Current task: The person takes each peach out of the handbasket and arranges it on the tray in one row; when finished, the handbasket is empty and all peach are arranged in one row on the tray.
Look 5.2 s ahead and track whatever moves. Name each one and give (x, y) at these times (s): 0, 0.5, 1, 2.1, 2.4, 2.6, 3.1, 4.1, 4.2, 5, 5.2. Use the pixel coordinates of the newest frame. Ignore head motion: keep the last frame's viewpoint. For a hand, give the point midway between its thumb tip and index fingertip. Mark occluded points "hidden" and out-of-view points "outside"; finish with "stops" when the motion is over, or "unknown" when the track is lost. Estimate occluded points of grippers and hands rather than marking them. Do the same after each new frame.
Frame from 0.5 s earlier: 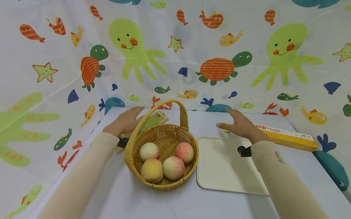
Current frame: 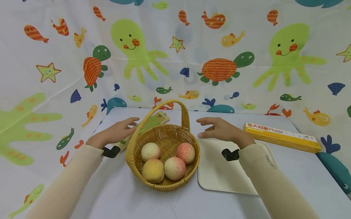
pink speckled peach: (186, 153) (186, 153) (186, 153) (179, 151) (179, 151) (178, 151) (177, 149) (186, 142) (187, 142) (202, 140) (206, 140)
left hand: (136, 124) (134, 137) (136, 143) stops
right hand: (195, 128) (177, 137) (174, 143) (172, 151) (171, 152) (171, 152) (172, 150) (180, 140) (181, 140) (197, 138) (201, 138)

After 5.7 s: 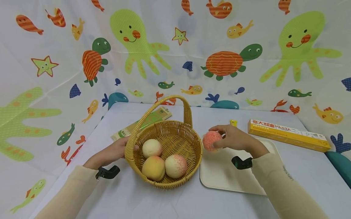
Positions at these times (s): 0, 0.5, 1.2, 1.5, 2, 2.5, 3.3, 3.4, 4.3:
pink speckled peach: (213, 142) (212, 147) (211, 150) stops
right hand: (207, 139) (206, 144) (205, 148) stops

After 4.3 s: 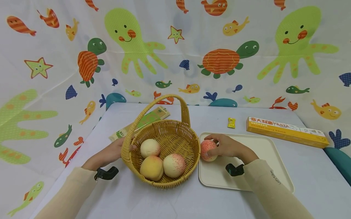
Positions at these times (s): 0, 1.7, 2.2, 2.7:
right hand: (202, 148) (203, 147) (204, 141) (190, 139)

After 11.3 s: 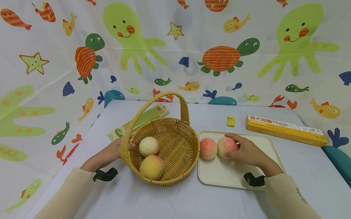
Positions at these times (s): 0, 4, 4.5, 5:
right hand: (221, 145) (222, 148) (221, 143) (201, 135)

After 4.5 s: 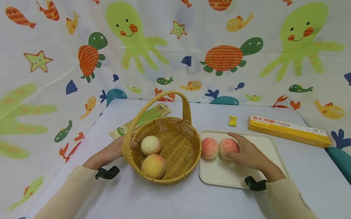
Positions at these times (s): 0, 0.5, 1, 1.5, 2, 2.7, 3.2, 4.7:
yellow peach with red blush: (154, 166) (154, 166) (154, 166) (154, 166) (153, 166) (153, 165) (154, 164) (198, 145)
right hand: (223, 143) (203, 135) (164, 148) (151, 163) (150, 167) (148, 167) (147, 165) (193, 144)

